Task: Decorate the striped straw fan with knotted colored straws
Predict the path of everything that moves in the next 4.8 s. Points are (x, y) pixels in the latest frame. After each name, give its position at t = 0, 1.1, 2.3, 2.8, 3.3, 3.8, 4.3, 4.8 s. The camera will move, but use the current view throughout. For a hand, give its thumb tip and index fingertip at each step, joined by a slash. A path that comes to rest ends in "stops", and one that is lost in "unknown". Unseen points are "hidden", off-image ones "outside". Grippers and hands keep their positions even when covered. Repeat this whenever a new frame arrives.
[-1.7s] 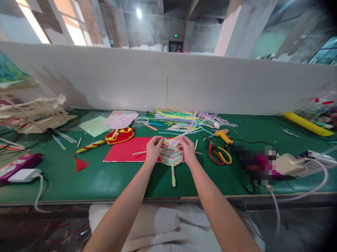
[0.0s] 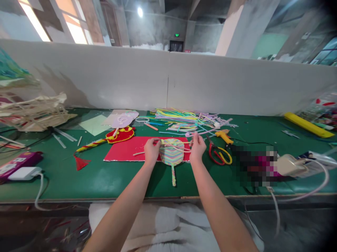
purple knotted straw: (201, 133) (195, 137) (184, 146) (184, 150) (178, 150) stops
yellow knotted straw: (164, 142) (164, 143) (168, 154) (180, 158) stops
mint green knotted straw: (142, 153) (141, 152) (146, 143) stops
left hand: (159, 141)/(160, 140) (160, 141)/(160, 141) (163, 149)/(164, 151) (166, 156)/(167, 158) (160, 140)/(163, 140) (167, 136)/(167, 139) (168, 134)/(170, 139) (169, 145)/(170, 150)
right hand: (196, 134)/(192, 135) (188, 136)/(186, 141) (177, 152)/(176, 154) (187, 150)/(186, 154) (186, 143)/(186, 145) (183, 144)/(182, 145) (186, 139)/(183, 141) (187, 137)/(182, 136)

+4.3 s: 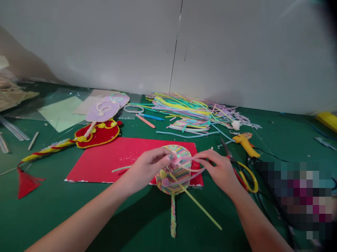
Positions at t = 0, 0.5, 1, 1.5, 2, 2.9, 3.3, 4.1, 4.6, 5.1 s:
mint green knotted straw: (126, 168) (126, 168) (126, 168) (126, 168) (126, 168) (133, 165) (135, 163) (138, 162) (141, 162) (133, 164)
cream knotted straw: (190, 169) (190, 169) (190, 169) (185, 168) (186, 168) (185, 160) (188, 164) (206, 150) (206, 151) (200, 148)
left hand: (172, 155)/(174, 162) (171, 172)/(173, 176) (161, 168)/(164, 169) (167, 155)/(168, 154) (168, 155)/(170, 154) (181, 155)/(181, 157) (177, 152)/(178, 154) (180, 151)/(181, 155) (179, 150)/(180, 154) (174, 155)/(176, 160)
right hand: (199, 159)/(194, 160) (202, 157)/(195, 154) (196, 164)/(187, 159) (191, 168)/(190, 167) (193, 169)/(189, 169) (181, 161)/(181, 159) (179, 162)/(178, 161) (183, 157)/(182, 157) (181, 159)/(181, 158) (181, 160)/(180, 161)

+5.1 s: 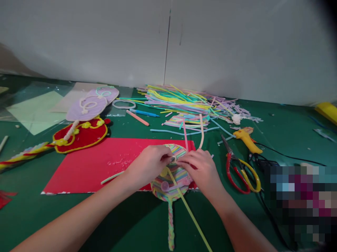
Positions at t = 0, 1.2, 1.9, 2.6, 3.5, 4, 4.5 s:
pink knotted straw: (186, 142) (186, 142) (186, 142) (186, 142) (187, 162) (193, 161) (172, 177)
purple knotted straw: (183, 184) (183, 184) (183, 184) (183, 184) (191, 195) stops
mint green knotted straw: (121, 174) (164, 164) (140, 179) (157, 165) (139, 169) stops
cream knotted straw: (200, 148) (181, 165) (183, 166) (181, 166) (188, 179) stops
left hand: (171, 158)/(172, 163) (169, 155)/(169, 159) (166, 154)/(167, 155) (168, 158)/(168, 155) (166, 185)/(170, 180) (152, 176)/(154, 174) (165, 186)/(166, 180)
right hand: (179, 162)/(177, 163) (176, 166)/(176, 165) (183, 159)/(181, 158) (179, 158)/(178, 156) (194, 185)/(184, 184) (207, 179)/(193, 178) (178, 184)/(169, 184)

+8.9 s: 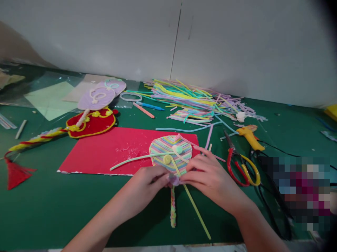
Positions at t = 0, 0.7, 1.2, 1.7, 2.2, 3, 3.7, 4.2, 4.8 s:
purple knotted straw: (181, 180) (181, 175) (180, 173) (177, 173) (178, 174) (180, 182) (178, 177) (181, 182) (178, 175)
left hand: (171, 177)/(176, 186) (166, 170)/(169, 175) (153, 160)/(155, 160) (164, 169)/(164, 168) (169, 169)/(171, 172) (170, 181)/(168, 189) (169, 173)/(170, 181) (170, 184)/(168, 196) (160, 169)/(162, 167)
right hand: (184, 181)/(181, 184) (188, 176)/(184, 176) (187, 172)/(184, 170) (181, 175)/(179, 173) (185, 179)/(180, 177) (189, 180)/(183, 184) (183, 179)/(179, 180) (189, 181)/(184, 185) (180, 178)/(177, 177)

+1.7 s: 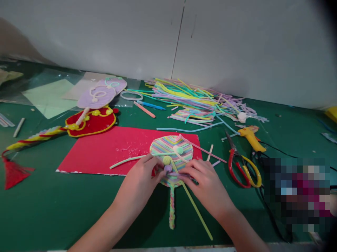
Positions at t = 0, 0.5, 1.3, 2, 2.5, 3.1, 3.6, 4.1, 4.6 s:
purple knotted straw: (178, 174) (179, 175) (181, 183) (179, 178) (182, 183) (179, 176) (193, 180) stops
mint green knotted straw: (144, 156) (144, 156) (144, 156) (144, 156) (144, 156) (144, 156) (169, 153) (178, 151) (179, 149)
left hand: (165, 170)/(165, 168) (170, 170)/(172, 173) (171, 183)/(169, 190) (171, 174)/(171, 183) (171, 186)/(169, 198) (161, 169)/(163, 167) (168, 146)/(170, 147) (173, 147)/(173, 148) (171, 148)/(172, 148)
right hand: (182, 176)/(180, 174) (187, 180)/(181, 179) (191, 182)/(185, 186) (185, 180)/(181, 181) (191, 182)/(186, 186) (182, 179)/(179, 178) (186, 154)/(185, 150) (184, 151)/(183, 151) (185, 150)/(183, 149)

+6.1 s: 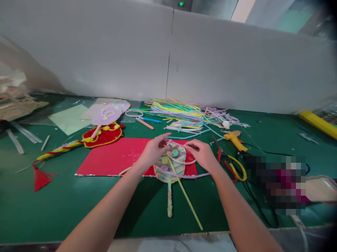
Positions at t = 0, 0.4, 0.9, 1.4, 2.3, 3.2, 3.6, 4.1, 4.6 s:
pink knotted straw: (180, 145) (181, 154) (176, 152) (176, 146) (151, 139) (152, 148) (148, 150) (147, 154) (177, 170)
mint green knotted straw: (170, 154) (170, 154) (170, 154) (170, 154) (173, 143) (187, 147) (192, 136) hidden hidden
cream knotted straw: (189, 163) (189, 163) (189, 163) (189, 163) (191, 153) (191, 170) (213, 153) (194, 169) (195, 169)
left hand: (171, 146)/(172, 136) (175, 157)/(179, 147) (172, 152)/(170, 149) (167, 148)/(168, 142) (161, 137)/(162, 128) (173, 153)/(171, 143) (170, 156)/(171, 146) (171, 159)/(170, 151) (184, 173)/(181, 160)
right hand: (187, 145)/(185, 147) (190, 158)/(189, 161) (182, 157)/(179, 157) (189, 150)/(187, 146) (197, 140)/(196, 136) (191, 138)/(182, 132) (216, 140)/(208, 131) (221, 162)/(215, 152) (192, 180)/(189, 169)

